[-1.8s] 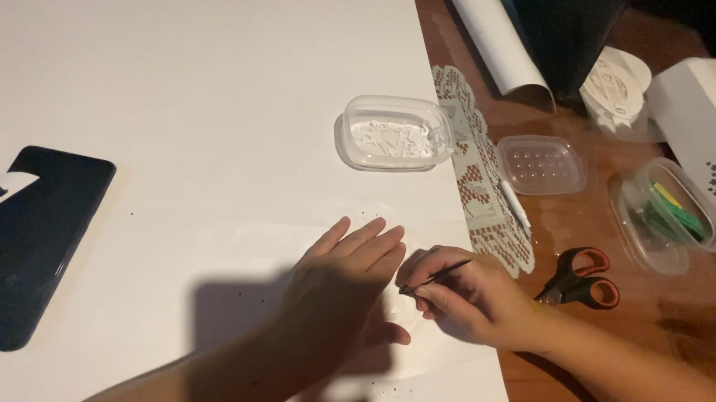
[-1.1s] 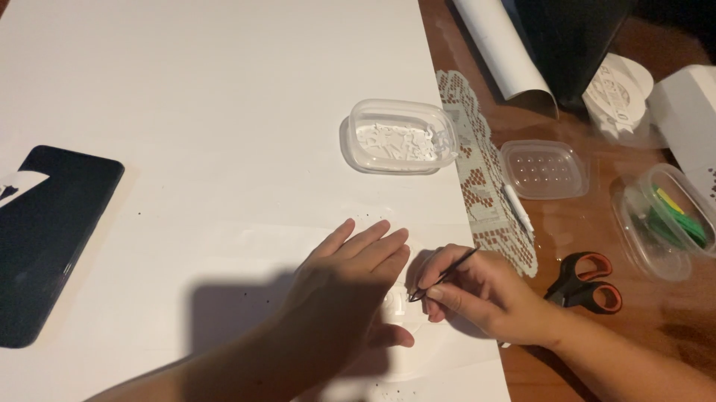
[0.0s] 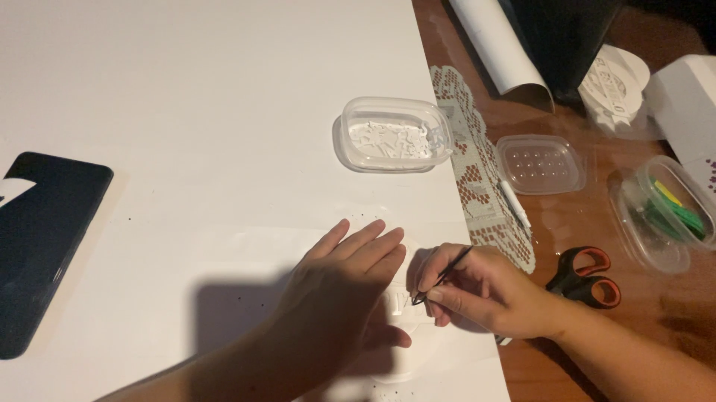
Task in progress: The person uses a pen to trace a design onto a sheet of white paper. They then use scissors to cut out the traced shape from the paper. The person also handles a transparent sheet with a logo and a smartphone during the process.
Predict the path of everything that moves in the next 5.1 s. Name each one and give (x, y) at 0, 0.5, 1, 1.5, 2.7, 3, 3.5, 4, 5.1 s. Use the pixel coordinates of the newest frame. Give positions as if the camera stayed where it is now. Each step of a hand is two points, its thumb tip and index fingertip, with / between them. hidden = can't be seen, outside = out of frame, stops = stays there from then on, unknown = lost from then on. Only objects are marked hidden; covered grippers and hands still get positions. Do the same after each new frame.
black tweezers: (445, 272) (446, 273) (444, 274) (444, 274) (443, 273) (443, 272) (446, 272) (449, 277) (470, 106)
transparent sheet with white logo: (399, 305) (400, 308) (405, 321) (409, 322) (406, 324) (407, 323) (406, 323) (408, 323) (400, 307)
left hand: (402, 355)/(398, 259) (397, 355)/(395, 268) (375, 320)/(374, 326) (362, 322)/(389, 318) (361, 310)/(374, 323) (371, 306)/(372, 322) (367, 308)/(370, 325) (374, 303)/(367, 325) (365, 293)/(407, 286)
right hand: (433, 295)/(428, 292) (435, 296)/(428, 293) (431, 297)/(425, 294) (431, 296)/(425, 293) (432, 295)/(425, 293) (432, 295)/(425, 293) (434, 296)/(427, 294) (440, 301)/(432, 297) (448, 121)/(447, 111)

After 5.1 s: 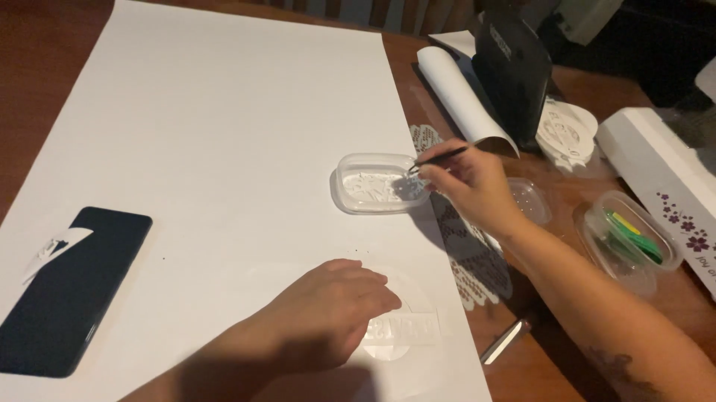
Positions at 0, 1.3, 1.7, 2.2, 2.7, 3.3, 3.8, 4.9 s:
black tweezers: (439, 159) hidden hidden (486, 371) (631, 255) (645, 230) (645, 238) (668, 246)
transparent sheet with white logo: (388, 326) (377, 325) (377, 325) (390, 318) (447, 284) (426, 230) (414, 226) (418, 237)
left hand: (359, 317)/(395, 310) (336, 263)/(354, 251) (330, 288)/(354, 267) outside/(386, 282) (351, 257)/(359, 260) (323, 218)/(327, 212) (371, 277)/(379, 254) (380, 292)/(387, 268)
right hand: (422, 171)/(421, 163) (442, 225)/(438, 234) (456, 395)/(473, 346) (472, 358)/(485, 364) (558, 269)/(619, 284) (567, 250)/(634, 255) (565, 248)/(625, 265) (579, 246)/(642, 270)

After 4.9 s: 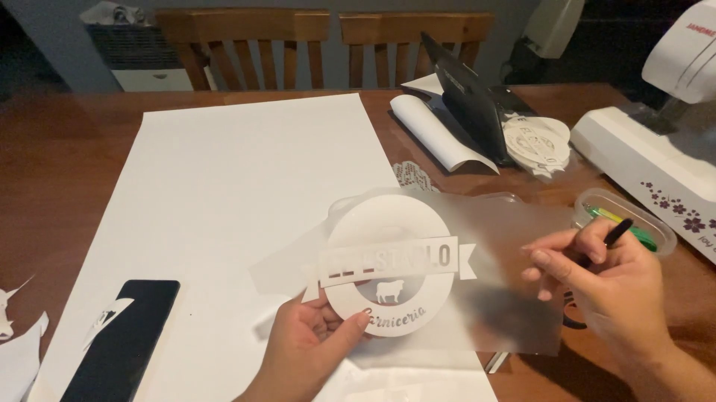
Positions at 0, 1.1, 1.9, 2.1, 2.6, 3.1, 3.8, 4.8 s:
black tweezers: (612, 237) (602, 229) (627, 235) (619, 232) (583, 228) outside (623, 140) (606, 140)
transparent sheet with white logo: (394, 265) (395, 258) (400, 253) (399, 251) (387, 249) (597, 28) (542, 137) (538, 139)
left hand: (368, 319)/(375, 297) (345, 299)/(366, 317) (346, 293)/(363, 310) (345, 293)/(351, 297) (332, 285)/(333, 281) (329, 286)/(344, 282) (328, 292)/(341, 284) (384, 328)/(390, 319)
right hand: (541, 249)/(596, 262) (537, 243)/(588, 252) (552, 246)/(603, 256) (545, 245)/(598, 254) (526, 248)/(575, 249) (667, 135)/(710, 147) (588, 158)/(609, 152) (593, 136)/(599, 152)

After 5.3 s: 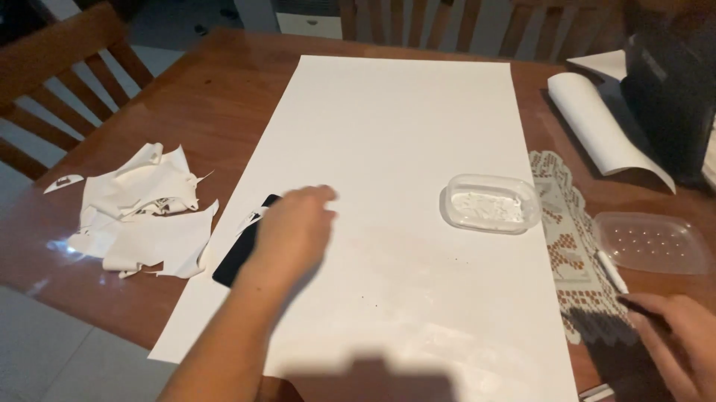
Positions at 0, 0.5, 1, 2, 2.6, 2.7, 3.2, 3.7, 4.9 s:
black tweezers: (638, 307) (678, 317) outside (616, 316) (595, 296) (593, 295) (596, 292) (608, 292) (608, 292)
black smartphone: (239, 252) (239, 252) (287, 236) (273, 239) (256, 219) (255, 209) stops
half-round white vinyl scrap: (254, 217) (216, 195) (208, 197) stops
black and red scissors: (604, 392) (604, 392) (604, 392) (604, 392) (604, 392) (604, 392) (604, 392) (604, 392) (657, 362)
left hand: (326, 214)/(333, 197) (230, 216)/(224, 204) (280, 249)/(261, 210) (273, 260)/(234, 212) (257, 246)/(210, 193) (254, 236)/(209, 185) (292, 304)/(289, 263) outside (459, 397)/(437, 332)
right hand: (637, 323)/(623, 295) (656, 319)/(646, 302) (665, 336)/(653, 306) (613, 323)/(588, 295) (616, 303)/(594, 281) (615, 300)/(593, 281) (610, 319)/(598, 281) (696, 336)/(678, 321) outside

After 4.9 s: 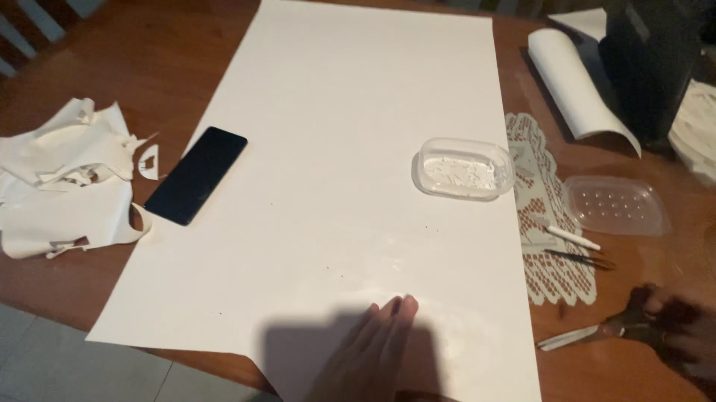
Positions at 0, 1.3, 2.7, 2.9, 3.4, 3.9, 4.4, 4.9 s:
black and red scissors: (615, 327) (612, 316) (640, 305) stops
large white sheet: (345, 173) (341, 195) (334, 188) stops
left hand: (427, 370)/(406, 307) outside/(467, 328) (371, 387)/(339, 316) (366, 386)/(334, 317) (351, 379)/(331, 314) (359, 394)/(336, 324) outside/(444, 362) (304, 337)/(266, 277)
right hand: (695, 329)/(701, 310) (663, 334)/(652, 304) (378, 301)/(356, 233) (357, 252)/(344, 192) (501, 336)/(431, 277) (410, 297)/(390, 265) (439, 223)/(382, 227) (456, 240)/(410, 244)

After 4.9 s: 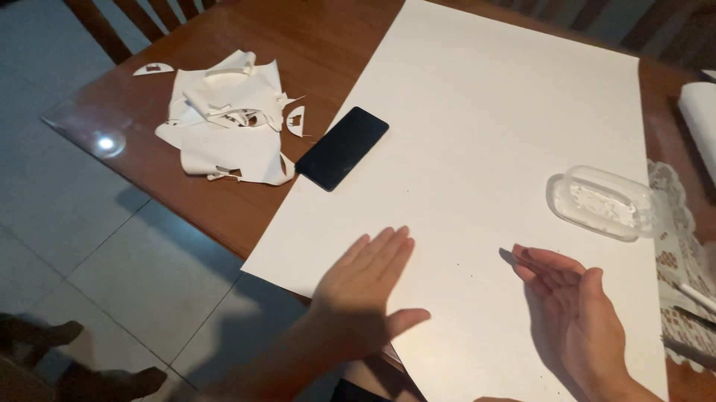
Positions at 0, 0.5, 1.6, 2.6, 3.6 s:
clear plastic tub with white scraps: (605, 204) (605, 204) (612, 189) (601, 195) (601, 195)
left hand: (434, 313)/(412, 248) (304, 216)/(291, 170) outside/(543, 377) outside outside
right hand: (598, 266)/(533, 258) (571, 266)/(527, 262) (623, 216)/(641, 211) outside outside

